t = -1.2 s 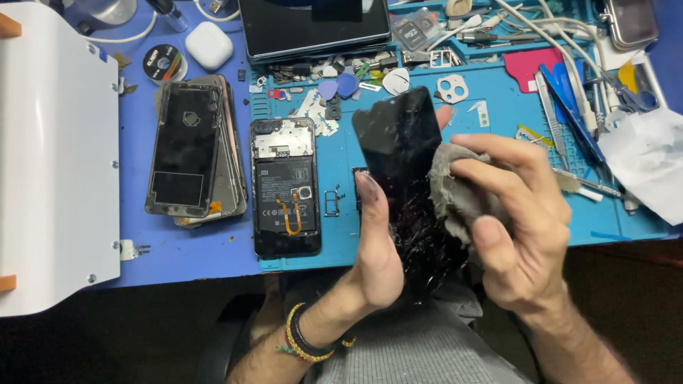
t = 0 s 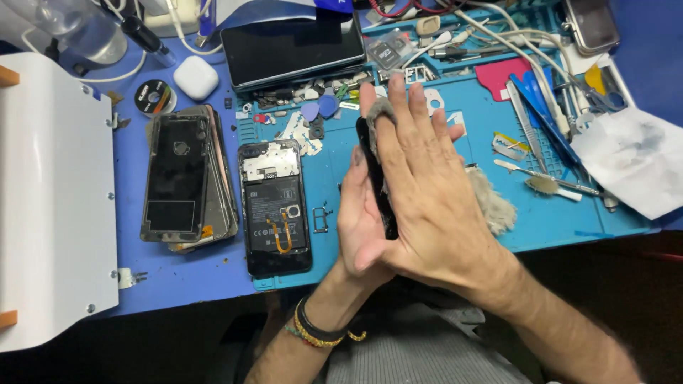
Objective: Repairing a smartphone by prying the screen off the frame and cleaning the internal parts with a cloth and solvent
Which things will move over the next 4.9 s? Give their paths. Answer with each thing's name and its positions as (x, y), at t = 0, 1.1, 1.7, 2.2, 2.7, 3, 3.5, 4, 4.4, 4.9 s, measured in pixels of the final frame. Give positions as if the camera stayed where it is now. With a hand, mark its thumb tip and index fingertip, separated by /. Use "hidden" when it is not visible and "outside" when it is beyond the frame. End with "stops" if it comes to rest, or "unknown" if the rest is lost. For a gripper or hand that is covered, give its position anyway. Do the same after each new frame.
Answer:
cracked black phone screen: (378, 181) (368, 181) (357, 189) (334, 165) (342, 169) (330, 161) (333, 142) (335, 144) (312, 137) (309, 144)
grey cleaning cloth: (438, 176) (397, 167) (370, 169) (382, 222) (398, 206) (382, 211) (396, 207) (378, 206) (391, 221) (386, 206)
left hand: (362, 150)/(373, 96) (330, 148)/(357, 94) (328, 145)/(381, 92) (271, 138)/(304, 70) (287, 140)/(342, 76) (274, 134)/(326, 75) (289, 132)/(375, 91) (294, 137)/(374, 102) (269, 137)/(358, 91) (263, 136)/(340, 88)
right hand: (362, 288)/(370, 134) (359, 265)/(364, 130) (344, 263)/(345, 125) (375, 348)/(350, 203) (360, 316)/(340, 169) (347, 341)/(321, 202) (370, 278)/(352, 226) (359, 244)/(336, 192) (375, 258)/(347, 211) (374, 253)/(358, 199)

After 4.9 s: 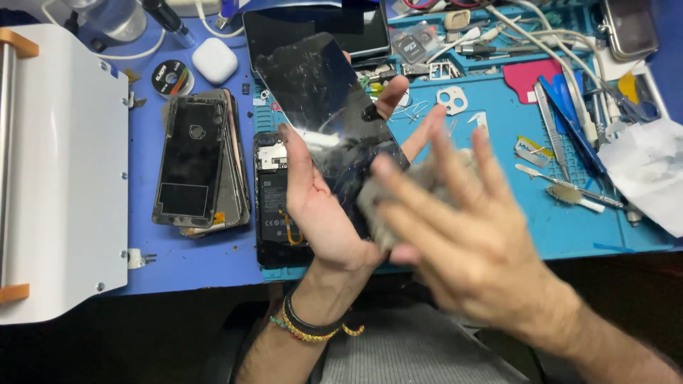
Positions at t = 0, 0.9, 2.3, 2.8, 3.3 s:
cracked black phone screen: (334, 133) (346, 122) (355, 145) (369, 175) (373, 213)
grey cleaning cloth: (416, 203) (418, 213) hidden (652, 65) (652, 65)
left hand: (288, 122)/(371, 76) (297, 123)/(368, 51) (331, 125)/(377, 66) (370, 146)/(366, 96) (337, 195)/(319, 124)
right hand: (396, 250)/(380, 193) (405, 233)/(383, 180) unknown

